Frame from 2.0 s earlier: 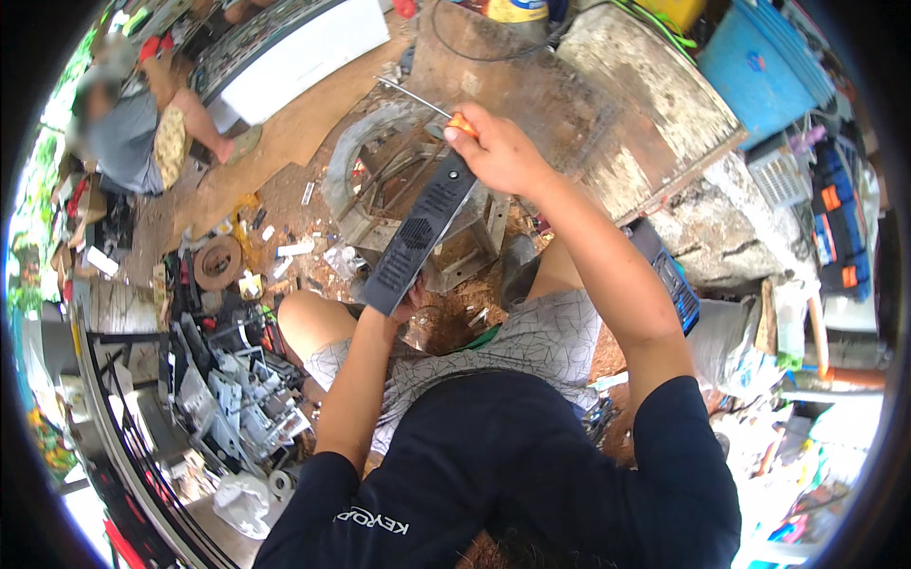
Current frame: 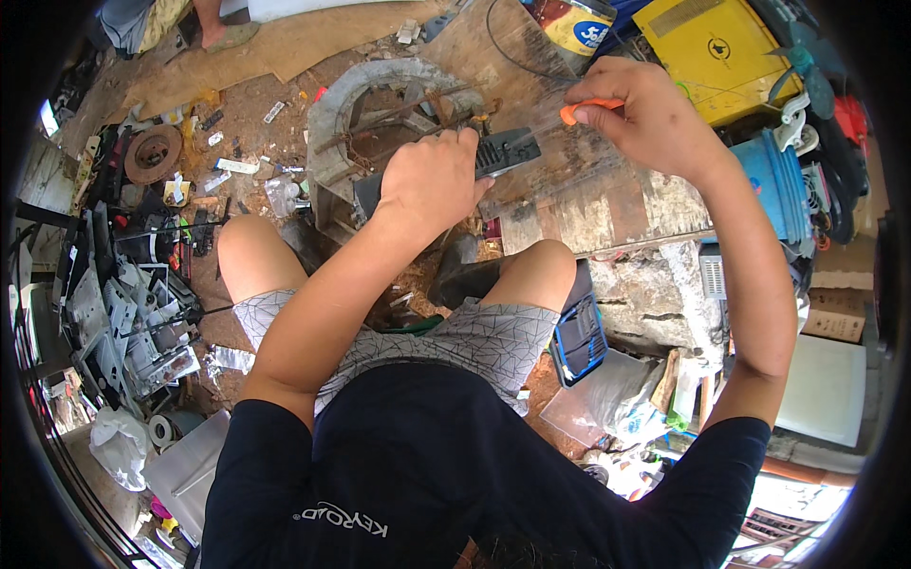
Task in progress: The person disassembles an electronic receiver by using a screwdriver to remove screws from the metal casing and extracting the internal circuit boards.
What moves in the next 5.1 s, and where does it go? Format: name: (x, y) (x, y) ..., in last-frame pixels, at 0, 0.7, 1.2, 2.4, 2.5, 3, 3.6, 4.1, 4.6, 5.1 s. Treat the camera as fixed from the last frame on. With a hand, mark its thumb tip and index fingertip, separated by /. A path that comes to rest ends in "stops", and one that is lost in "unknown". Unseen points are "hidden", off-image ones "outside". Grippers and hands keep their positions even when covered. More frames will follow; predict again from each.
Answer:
orange-handled screwdriver: (575, 112) (563, 101) (561, 106) (553, 94) (555, 98) (559, 96) (624, 64) (570, 206) (567, 190) (530, 122)
electronic receiver with metal chassis: hidden (459, 164) (459, 167) (459, 164) (460, 163) (459, 163) (457, 162) (472, 165) (455, 174) (451, 181)
black metal receiver cover: hidden (466, 158) (467, 161) (466, 158) (467, 158) (466, 157) (466, 156) (496, 145) (464, 138) (461, 153)
right hand: (584, 111)/(573, 99) (570, 99)/(564, 85) (566, 110)/(560, 93) (560, 90)/(537, 60) (574, 77)/(543, 45) (571, 94)/(536, 55) (638, 74)/(644, 50) (578, 218)/(571, 203) (553, 196)/(550, 184) (516, 114)/(504, 119)

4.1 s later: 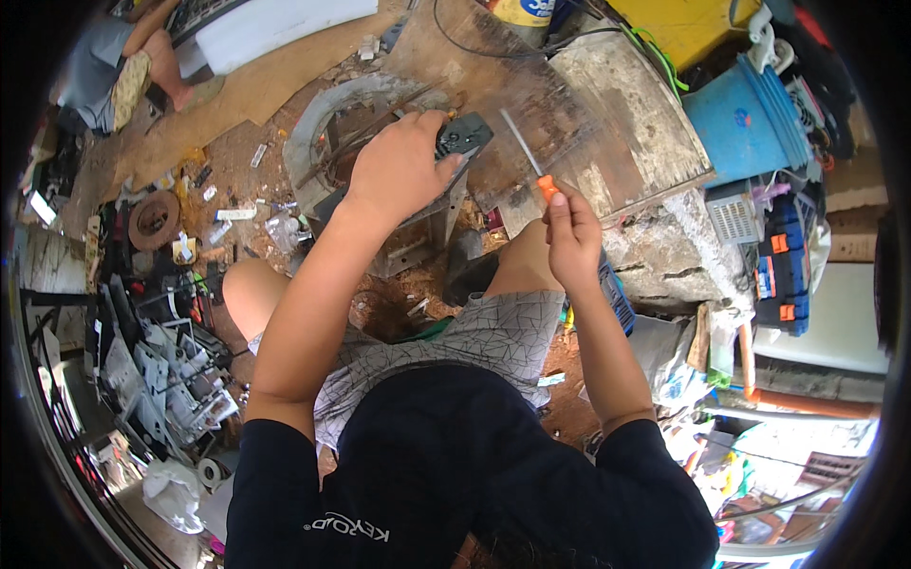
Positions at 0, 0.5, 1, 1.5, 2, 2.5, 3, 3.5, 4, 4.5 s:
orange-handled screwdriver: (545, 184) (542, 168) (486, 109) (517, 97) (524, 109) (468, 106) (491, 127) (539, 255) (584, 175) (546, 127)
electronic receiver with metal chassis: (434, 168) (419, 180) (419, 187) (421, 173) (396, 179) (387, 183) (393, 193) (397, 272) (444, 187) (430, 175)
black metal receiver cover: (453, 142) (419, 143) (422, 159) (420, 150) (391, 166) (386, 170) (392, 180) (393, 266) (444, 187) (430, 175)
left hand: (457, 163)/(436, 122) (394, 185)/(376, 139) (403, 196)/(387, 152) (386, 200)/(385, 134) (318, 242)/(297, 159) (402, 208)/(368, 149) (405, 222)/(383, 160) (378, 226)/(417, 260) (393, 237)/(373, 224) (397, 227)/(369, 200)
right hand: (555, 194)/(547, 181) (528, 177)/(523, 166) (469, 105)/(461, 114) (497, 90)/(485, 95) (506, 103)/(496, 102) (437, 108)/(445, 101) (458, 131)/(465, 118) (509, 274)/(505, 208) (581, 154)/(566, 147) (484, 151)/(527, 135)

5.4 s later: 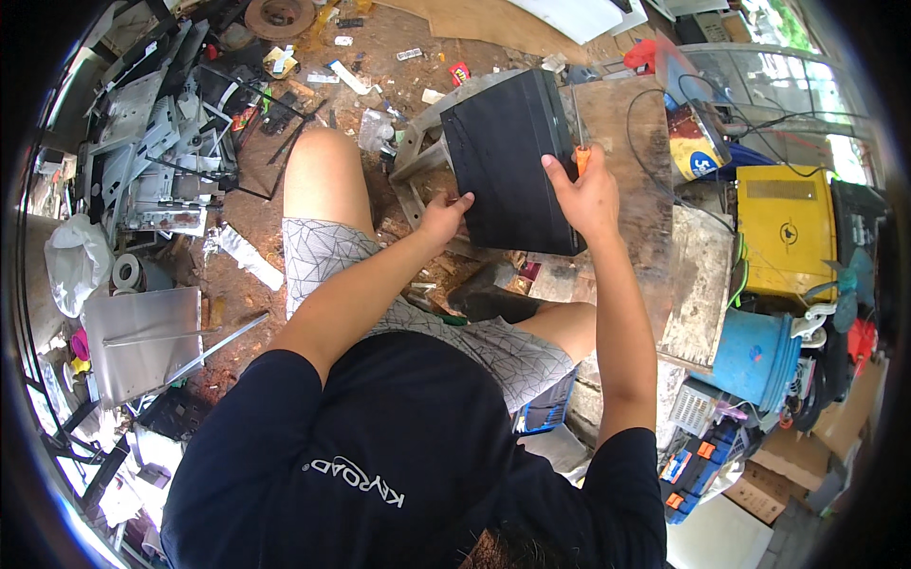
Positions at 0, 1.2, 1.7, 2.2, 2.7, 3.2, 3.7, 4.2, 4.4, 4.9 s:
orange-handled screwdriver: (582, 154) (641, 291) (630, 294) (626, 265) (617, 288) (615, 261) (584, 247) (531, 260) (547, 257) (477, 221)
electronic receiver with metal chassis: (512, 164) (552, 213) (552, 227) (545, 221) (542, 204) (518, 181) (493, 188) (480, 188) (484, 195) (500, 191)
black metal receiver cover: (512, 164) (552, 213) (551, 233) (544, 225) (542, 204) (518, 181) (493, 188) (482, 185) (487, 191) (503, 186)
left hand: (472, 192)/(466, 194) (505, 195)/(462, 127) (547, 227)/(549, 154) (556, 202)/(532, 149) (511, 119)/(476, 127) (495, 119)/(456, 118) (475, 125)/(438, 123) (460, 133)/(428, 144) (460, 150)/(438, 163) (460, 144)/(440, 154)
right hand: (548, 159)/(580, 161) (603, 276)/(625, 281) (596, 281)/(617, 280) (598, 256)/(617, 251) (608, 279)/(604, 274) (605, 271)/(617, 253) (572, 244)/(578, 239) (529, 246)/(527, 252) (534, 239)/(536, 255) (473, 233)/(490, 216)

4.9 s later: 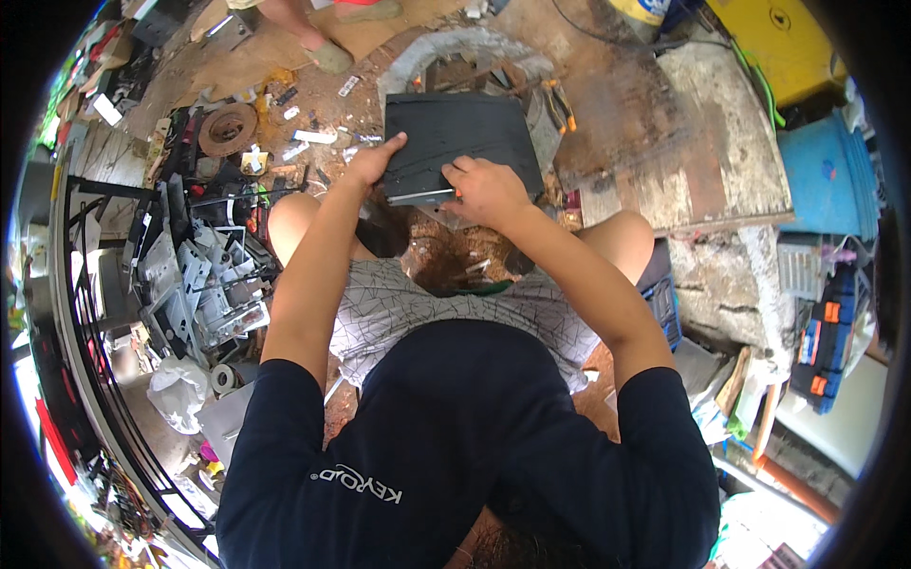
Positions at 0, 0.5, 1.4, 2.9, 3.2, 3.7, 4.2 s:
orange-handled screwdriver: (446, 191) (443, 211) (449, 182) (500, 81) (559, 81) (691, 120) (568, 130)
electronic receiver with metal chassis: (458, 151) (447, 143) (436, 130) (464, 133) (440, 122) (412, 160) (407, 161)
black metal receiver cover: (458, 145) (448, 137) (431, 115) (501, 152) (518, 124) (599, 117) (479, 111)
left hand: (402, 136)/(400, 153) (383, 187)/(405, 174) (445, 152)/(450, 145) (461, 107)/(450, 79) (426, 103)/(416, 85) (371, 165)/(368, 160) (406, 146)/(386, 147)
right hand: (448, 203)/(454, 179) (452, 185)/(444, 169) (467, 156)/(455, 137) (508, 89)/(512, 87) (549, 84)/(551, 90) (666, 105)/(665, 97) (548, 103)/(529, 100)

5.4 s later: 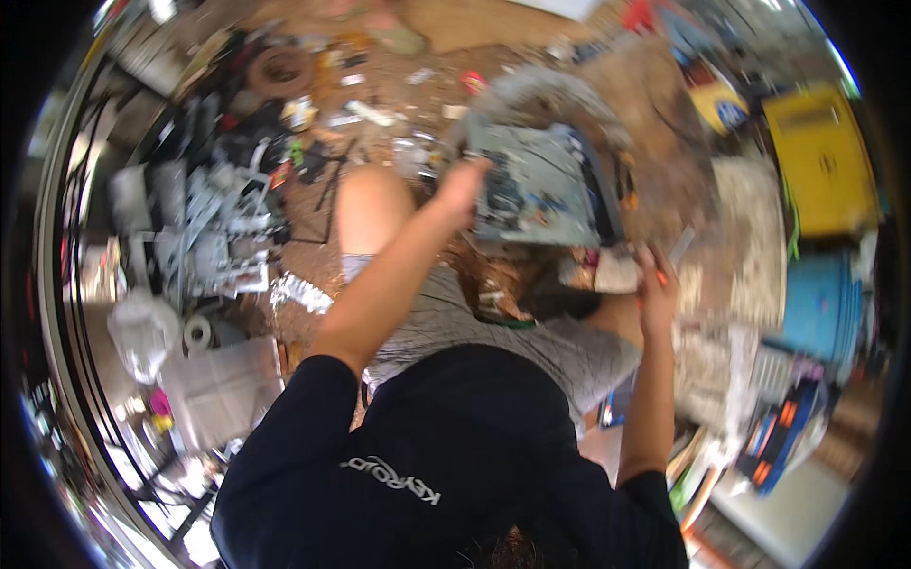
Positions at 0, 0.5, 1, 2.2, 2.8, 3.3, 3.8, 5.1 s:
orange-handled screwdriver: (665, 270) (666, 248) (652, 190) (727, 214) (711, 206) (711, 190) (718, 187) (708, 181)
electronic receiver with metal chassis: (538, 185) (569, 238) (560, 193) (575, 187) stops
left hand: (491, 160)/(504, 171) (495, 183)/(507, 203) (575, 284)/(560, 230) (631, 218)/(624, 190) (634, 218)/(626, 191) (627, 218)/(625, 197) (627, 218)/(628, 193) (627, 211)/(623, 186)
right hand: (644, 259)/(647, 244) (659, 256)/(654, 235) (652, 190)/(637, 187) (738, 223)/(730, 204) (726, 217)/(728, 231) (714, 193)/(711, 179) (725, 184)/(728, 181) (719, 171)/(724, 168)

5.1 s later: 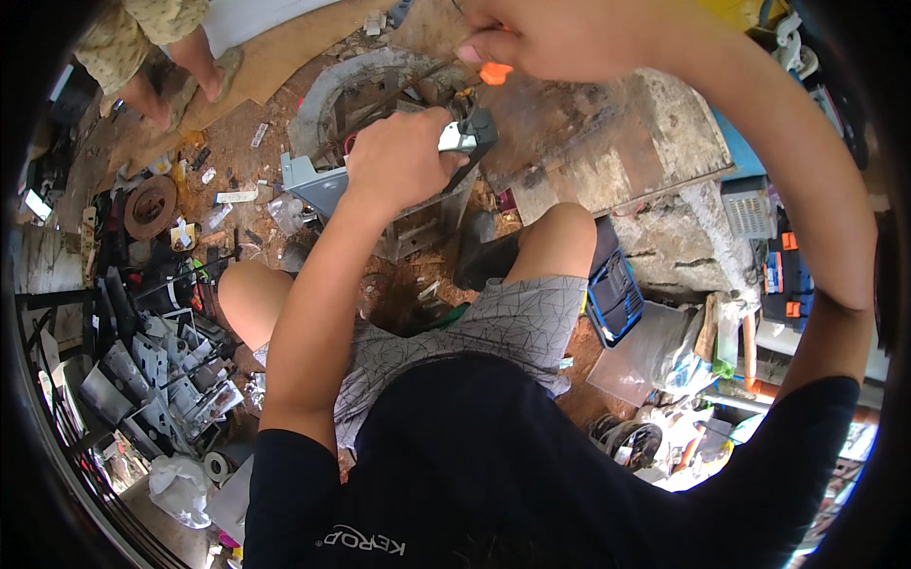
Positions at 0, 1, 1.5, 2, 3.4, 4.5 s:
orange-handled screwdriver: (494, 74) (498, 67) (492, 58) (500, 73) (560, 21) (566, 207)
left hand: (455, 161)/(438, 138) (455, 162)/(438, 136) (457, 161)/(439, 135) (455, 160)/(439, 136) (468, 140)/(451, 112) (472, 156)/(447, 105)
right hand: (495, 54)/(510, 44) (497, 72)/(472, 42) (487, 50)/(450, 22) (523, 57)/(482, 18) (571, 29)/outside (579, 208)/(563, 194)

